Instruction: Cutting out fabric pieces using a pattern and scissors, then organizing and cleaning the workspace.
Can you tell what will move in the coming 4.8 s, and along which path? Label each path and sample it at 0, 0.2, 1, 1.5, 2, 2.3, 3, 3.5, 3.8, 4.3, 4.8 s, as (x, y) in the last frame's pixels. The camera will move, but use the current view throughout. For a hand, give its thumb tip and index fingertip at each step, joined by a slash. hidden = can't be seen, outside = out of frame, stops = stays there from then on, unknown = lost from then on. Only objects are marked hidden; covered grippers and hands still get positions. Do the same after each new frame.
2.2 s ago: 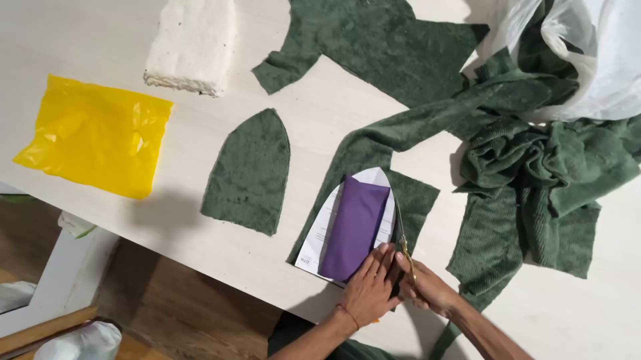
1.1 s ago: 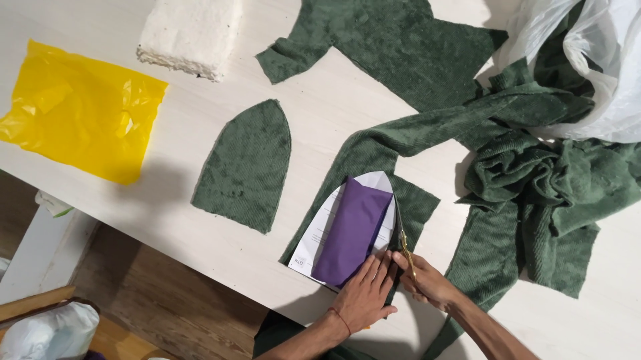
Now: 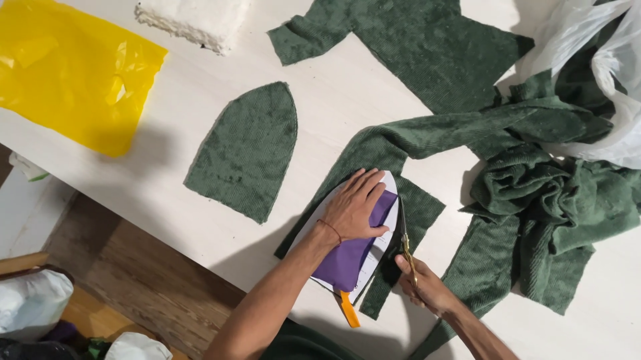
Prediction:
gold-handled scissors: (406, 243) (406, 239) (409, 235) (409, 232) (407, 233) (407, 236) (406, 228) (408, 224) (408, 220) stops
left hand: (385, 227)/(381, 184) (385, 228)/(381, 185) (385, 228)/(380, 186) (386, 228)/(380, 185) (391, 249)/(388, 237) (405, 295)/(401, 248) (404, 301)/(400, 248) (405, 301)/(400, 247) (403, 301)/(398, 250) (403, 298)/(400, 251) (404, 300)/(404, 249)
right hand: (400, 256)/(402, 273) (404, 249)/(399, 266) (409, 246)/(405, 263) (406, 242)/(402, 261) (411, 242)/(403, 264) (410, 245)/(402, 268) (405, 240)/(400, 257) (407, 236)/(404, 256) (409, 229)/(401, 247) stops

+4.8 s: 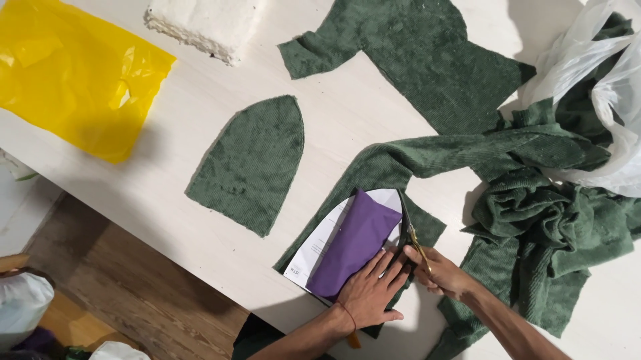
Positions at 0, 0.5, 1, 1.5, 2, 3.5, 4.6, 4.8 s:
gold-handled scissors: (413, 234) (416, 232) (413, 224) (415, 219) (410, 209) (407, 325) (304, 335) (311, 325)
left hand: (404, 319)/(405, 268) (402, 319)/(405, 266) (403, 317)/(407, 265) (405, 319)/(409, 266) (404, 319)/(409, 267) (301, 286)/(299, 274) (355, 194)/(385, 187) (371, 230)/(396, 214)
right hand: (409, 246)/(403, 263) (414, 242)/(405, 261) (415, 235)/(412, 255) (419, 229)/(420, 251) (416, 219)/(419, 239) (411, 332)/(404, 351) (299, 343)/(278, 340) (286, 332)/(284, 333)

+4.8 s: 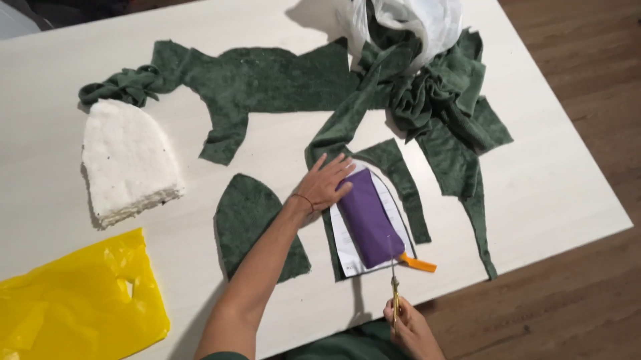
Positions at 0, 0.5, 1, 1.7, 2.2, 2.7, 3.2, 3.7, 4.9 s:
gold-handled scissors: (395, 286) (408, 296) (371, 327) (362, 337) (359, 330) (358, 326) (359, 323) (356, 311) (350, 292)
long green corduroy fabric strip: (329, 143) (329, 143) (329, 143) (327, 164) stops
left hand: (351, 186)/(353, 165) (331, 190)/(325, 174) (340, 304)/(341, 287) (343, 299)/(341, 293) (339, 300)/(343, 293) (340, 301)/(343, 294) (340, 304)/(344, 296) (340, 307)/(343, 298) (339, 306)/(341, 301)
right hand: (387, 309)/(388, 314) (414, 315)/(410, 329) (378, 336)/outside (364, 353)/outside (360, 342)/outside (357, 343)/outside (357, 339)/(361, 356) (355, 322)/(360, 343) (345, 303)/(344, 321)

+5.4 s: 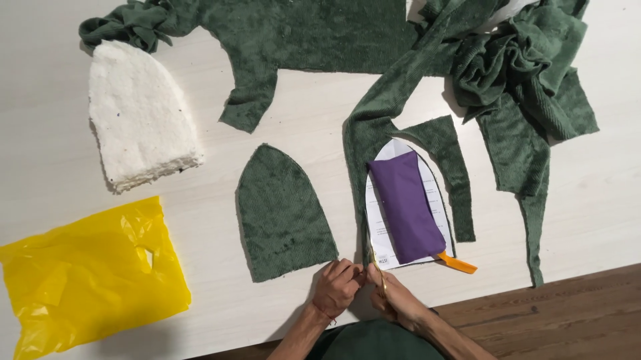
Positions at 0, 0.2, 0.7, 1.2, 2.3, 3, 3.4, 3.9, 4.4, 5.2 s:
gold-handled scissors: (373, 255) (372, 254) (366, 239) (364, 234) (376, 252) (396, 294) (377, 246) (364, 235) (356, 240) (345, 227)
long green corduroy fabric strip: (368, 125) (367, 123) (364, 121) (362, 126) (368, 123) (367, 119) (367, 116) (367, 116) (360, 118) (356, 116)
left hand: (361, 279)/(356, 281) (357, 277)/(354, 280) (349, 280)/(346, 285) (350, 283)/(347, 289) (352, 266)/(353, 260) (359, 200)/(362, 177) (356, 201)/(359, 179) (363, 176)/(364, 162) (358, 164)/(373, 157) (343, 197)/(346, 178)
right hand: (371, 263)/(369, 285) (366, 263)/(360, 278) (364, 244)/(364, 267) (358, 243)/(364, 260) (388, 255)/(369, 279) (408, 307)/(407, 327) (386, 253)/(368, 272) (369, 244)/(358, 267) (358, 249)/(342, 267) (348, 233)/(337, 257)

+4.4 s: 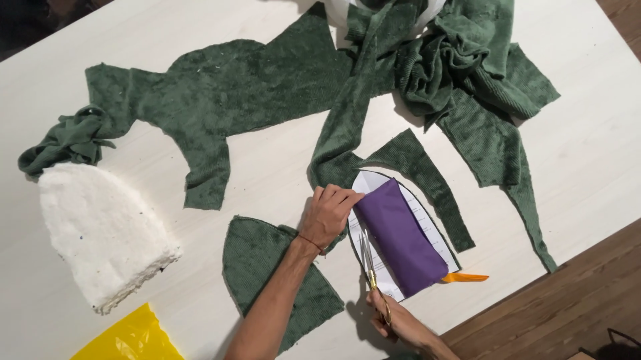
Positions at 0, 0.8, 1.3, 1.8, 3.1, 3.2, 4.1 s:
gold-handled scissors: (372, 277) (356, 271) (352, 260) (351, 255) (349, 247) (347, 247) (349, 242)
left hand: (348, 206)/(360, 195) (344, 243)/(341, 223) (339, 244)/(338, 233) (341, 244)/(339, 235) (338, 246)/(337, 237) (335, 244)/(332, 235) (342, 236)/(326, 187)
right hand: (376, 288)/(367, 308) (361, 278)/(358, 303) (352, 269)/(350, 292) (350, 267)/(353, 286) (342, 259)/(343, 278) (343, 260)/(342, 279) (346, 249)/(345, 269)

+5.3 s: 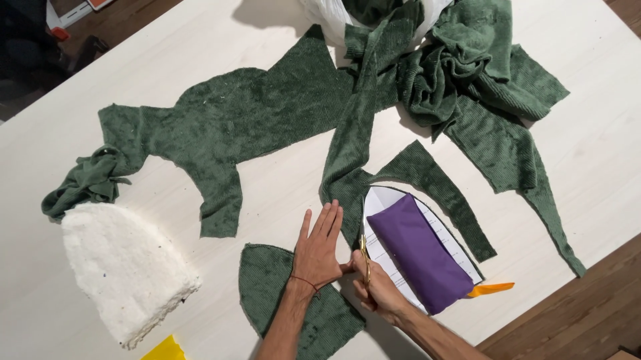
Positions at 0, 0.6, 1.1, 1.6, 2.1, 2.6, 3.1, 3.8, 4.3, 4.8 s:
gold-handled scissors: (363, 246) (362, 240) (364, 232) (361, 231) (361, 229) (361, 224) (365, 216) (363, 212) (413, 293) (610, 238)
long green corduroy fabric strip: (345, 177) (347, 176) (346, 175) (345, 175) (345, 176) (344, 176) (344, 176) (339, 168) (344, 143) (392, 85)
left hand: (365, 259)/(337, 207) (362, 254)/(338, 207) (359, 251)/(338, 208) (354, 256)/(338, 207) (339, 253)/(337, 209) (356, 257)/(336, 211) (351, 260)/(337, 211) (343, 258)/(334, 208) (341, 184)/(348, 143) (419, 113)/(410, 93)
right hand: (360, 250)/(346, 273) (357, 246)/(347, 272) (359, 238)/(355, 262) (354, 236)/(354, 257) (352, 235)/(352, 255) (355, 228)/(350, 249) (358, 222)/(351, 242) (357, 216)/(354, 238) (401, 308)/(405, 308) (586, 259)/(577, 256)

